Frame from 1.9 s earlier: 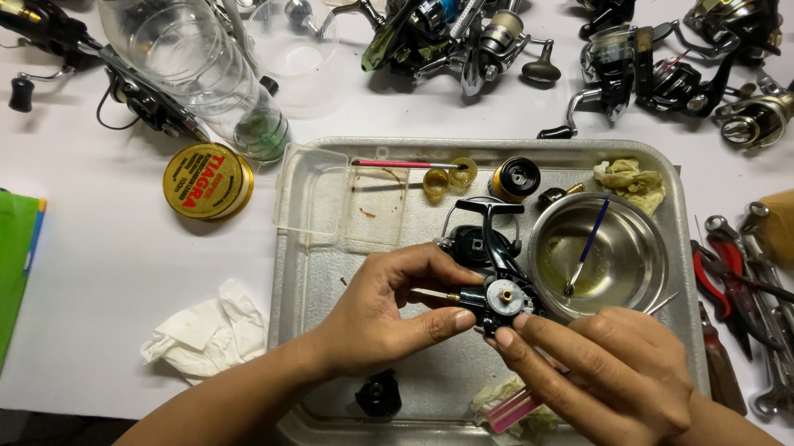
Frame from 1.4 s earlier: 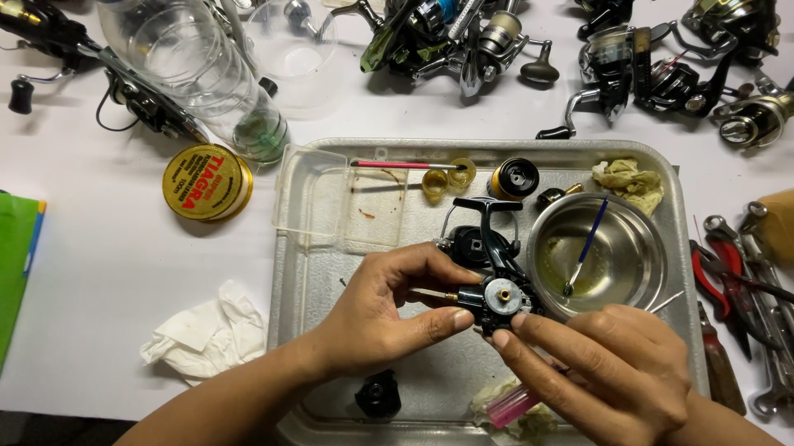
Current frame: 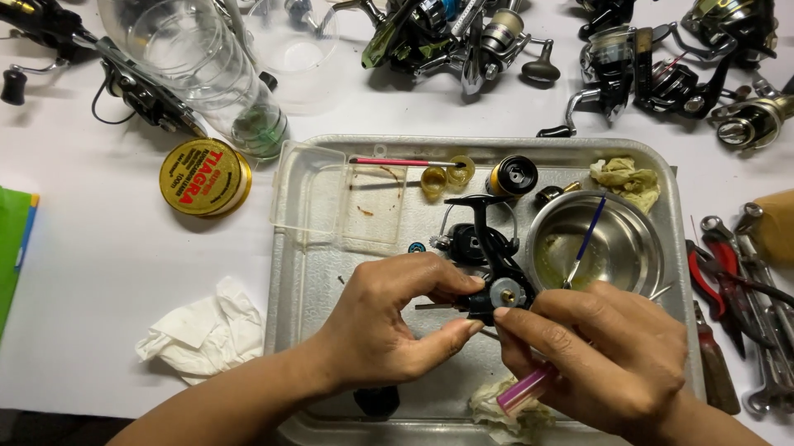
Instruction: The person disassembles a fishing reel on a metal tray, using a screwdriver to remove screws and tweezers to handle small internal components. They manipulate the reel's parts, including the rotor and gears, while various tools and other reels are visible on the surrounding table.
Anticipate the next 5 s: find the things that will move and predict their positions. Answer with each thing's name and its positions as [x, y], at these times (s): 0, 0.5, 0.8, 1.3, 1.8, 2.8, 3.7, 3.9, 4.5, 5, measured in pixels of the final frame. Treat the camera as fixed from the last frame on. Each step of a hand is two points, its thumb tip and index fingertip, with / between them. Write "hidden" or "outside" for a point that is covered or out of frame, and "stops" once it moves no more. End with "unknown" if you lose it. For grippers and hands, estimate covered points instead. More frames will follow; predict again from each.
black fishing reel body with silver gear: [499, 280] [497, 279] [501, 281] [503, 286] [504, 297] [479, 243] [477, 253] [476, 255] [478, 258] [489, 275]
pink-handled screwdriver: [536, 382] [518, 371] [556, 376] [581, 373] [605, 386] [607, 346] [492, 373] stops
left hand: [477, 324]/[476, 289] [475, 320]/[473, 291] [473, 317]/[478, 284] [472, 321]/[482, 288] [470, 327]/[484, 297] [452, 280]/[451, 251] [452, 291]/[454, 261] [452, 293]/[453, 263] [453, 301]/[456, 265] [462, 312]/[467, 281]
right hand: [507, 334]/[501, 310] [498, 323]/[503, 314] [529, 310]/[527, 313] [535, 327]/[535, 318] [550, 322]/[547, 328] [592, 362]/[574, 333] [528, 318]/[545, 306] [514, 308]/[537, 308] [518, 308]/[529, 306] [559, 334]/[558, 329]

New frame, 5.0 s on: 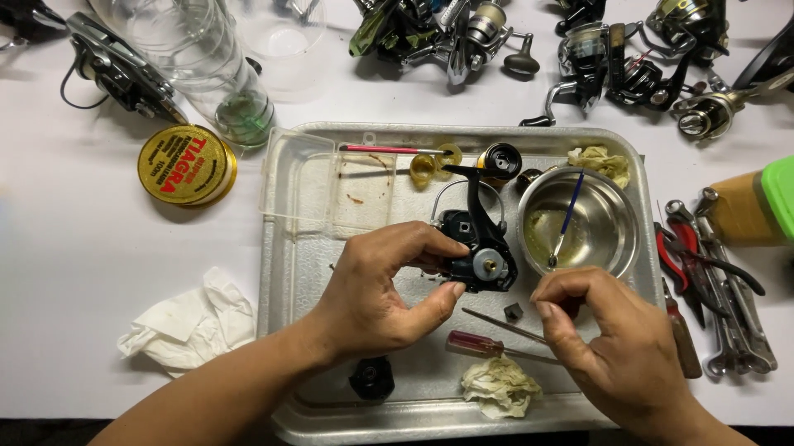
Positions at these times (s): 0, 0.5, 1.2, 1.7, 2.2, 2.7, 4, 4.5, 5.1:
black fishing reel body with silver gear: [485, 251] [489, 262] [484, 276] [488, 278] [482, 275] [482, 274] [481, 270] [477, 264] [486, 267]
left hand: [461, 287]/[464, 258] [462, 296]/[471, 267] [465, 308]/[472, 281] [468, 314]/[472, 286] [466, 314]/[468, 289] [466, 311]/[463, 285] [463, 309]/[463, 284] [462, 300]/[461, 273] [465, 295]/[465, 268]
right hand: [547, 308]/[546, 303] [538, 312]/[533, 303] [494, 318]/[518, 310] [495, 325]/[506, 318] [478, 324]/[520, 342] [482, 325]/[511, 332] [489, 309]/[509, 304] [475, 310]/[500, 308] [486, 318]/[491, 290]

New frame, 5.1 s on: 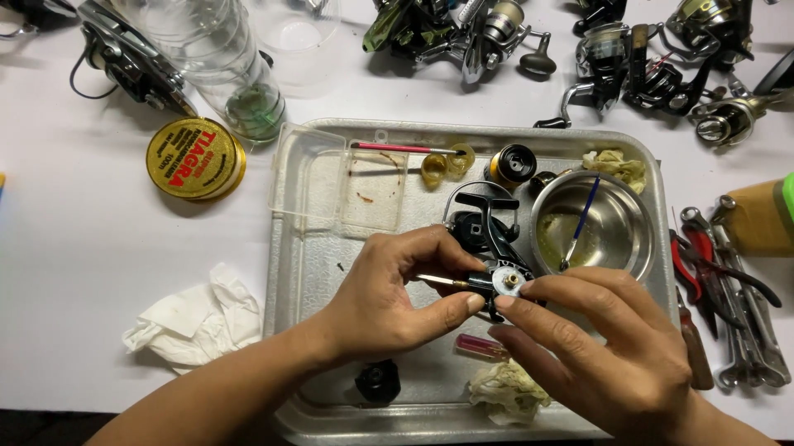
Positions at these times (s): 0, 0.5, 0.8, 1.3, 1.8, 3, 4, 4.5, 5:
black fishing reel body with silver gear: [502, 274] [504, 279] [502, 277] [506, 270] [512, 265] [487, 255] [478, 263] [482, 265] [485, 268]
left hand: [481, 302]/[481, 274] [481, 307]/[483, 279] [481, 302]/[481, 274] [483, 301]/[484, 273] [483, 304]/[480, 273] [470, 285]/[463, 246] [475, 293]/[460, 250] [477, 296]/[462, 250] [479, 297]/[461, 258]
right hand: [501, 326]/[508, 298] [514, 326]/[506, 302] [511, 318]/[505, 299] [522, 318]/[525, 298] [537, 307]/[534, 297] [524, 295]/[522, 277] [505, 291]/[510, 287] [510, 288]/[515, 291] [497, 307]/[505, 288]

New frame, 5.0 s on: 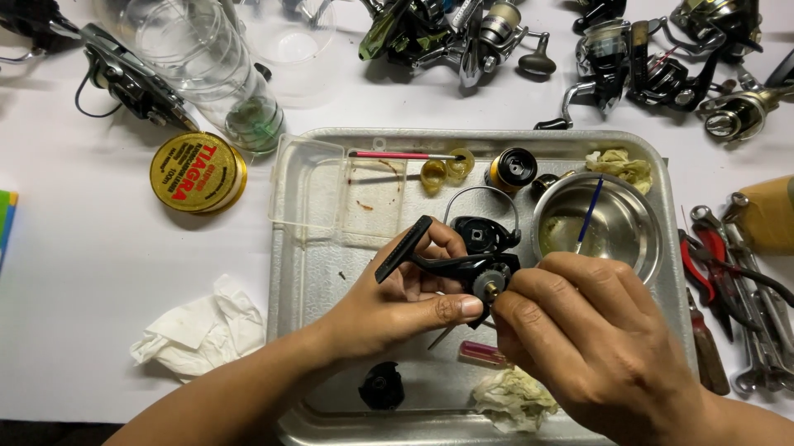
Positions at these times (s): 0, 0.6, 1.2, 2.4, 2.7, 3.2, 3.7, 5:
dark-handled needle-nose pliers: [727, 269] [727, 269] [727, 269] [727, 269] [727, 269] [727, 269] [727, 269] [760, 257]
left hand: [476, 306]/[458, 265] [466, 308]/[465, 264] [465, 298]/[460, 252] [468, 303]/[463, 258] [467, 303]/[464, 258] [471, 302]/[464, 254] [468, 296]/[463, 251] [471, 301]/[476, 257]
right hand: [494, 315]/[502, 296] [491, 322]/[482, 299] [511, 307]/[511, 297] [490, 315]/[496, 298] [493, 314]/[495, 299] [500, 317]/[493, 303] [792, 314]/[748, 285] [754, 306]/[747, 290]

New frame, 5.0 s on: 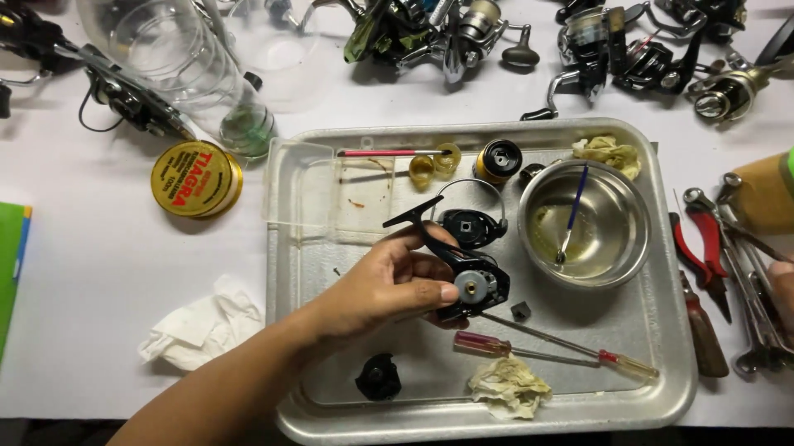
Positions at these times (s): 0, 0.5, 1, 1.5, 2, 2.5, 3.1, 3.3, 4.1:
black fishing reel body with silver gear: [468, 274] [476, 290] [469, 291] stops
dark-handled needle-nose pliers: [759, 245] [587, 362] [504, 323] [497, 322] [498, 320] [497, 317] [492, 319] stops
left hand: [452, 294]/[459, 251] [460, 309]/[464, 272] [454, 307]/[462, 271] [455, 310]/[461, 275] [454, 309]/[461, 275] [455, 311]/[463, 277] stops
right hand: [756, 296]/[749, 280] [623, 345]/[630, 372] [551, 306]/[562, 331] [543, 300]/[557, 329] [539, 291]/[567, 329] [550, 290]/[568, 323] [546, 291]/[565, 327] [549, 289]/[566, 326] [535, 283]/[561, 327]

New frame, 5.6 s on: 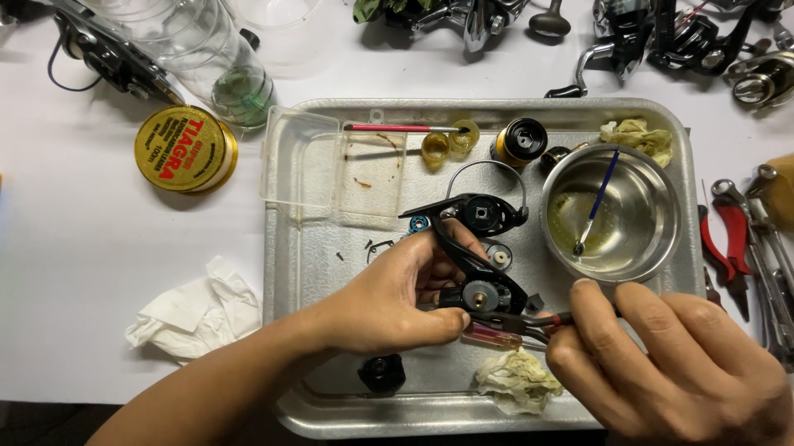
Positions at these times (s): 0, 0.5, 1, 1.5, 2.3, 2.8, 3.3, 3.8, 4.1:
dark-handled needle-nose pliers: [528, 325] [548, 330] [556, 325] [552, 327] [550, 328] [547, 323] [544, 322] [542, 328] [543, 331]
left hand: [464, 318]/[481, 264] [462, 319]/[481, 263] [474, 319]/[486, 254] [474, 319]/[488, 259] [477, 320]/[489, 262] [473, 318]/[492, 265] [474, 319]/[490, 265] [477, 322]/[489, 278] [476, 330]/[496, 274]
right hand: [563, 314]/[588, 342] [591, 317]/[614, 352] [571, 337]/[614, 343] [563, 337]/[600, 341] [565, 330]/[601, 350] [567, 330]/[598, 340] [574, 317]/[596, 335] [575, 316]/[596, 346] [575, 310]/[595, 349]

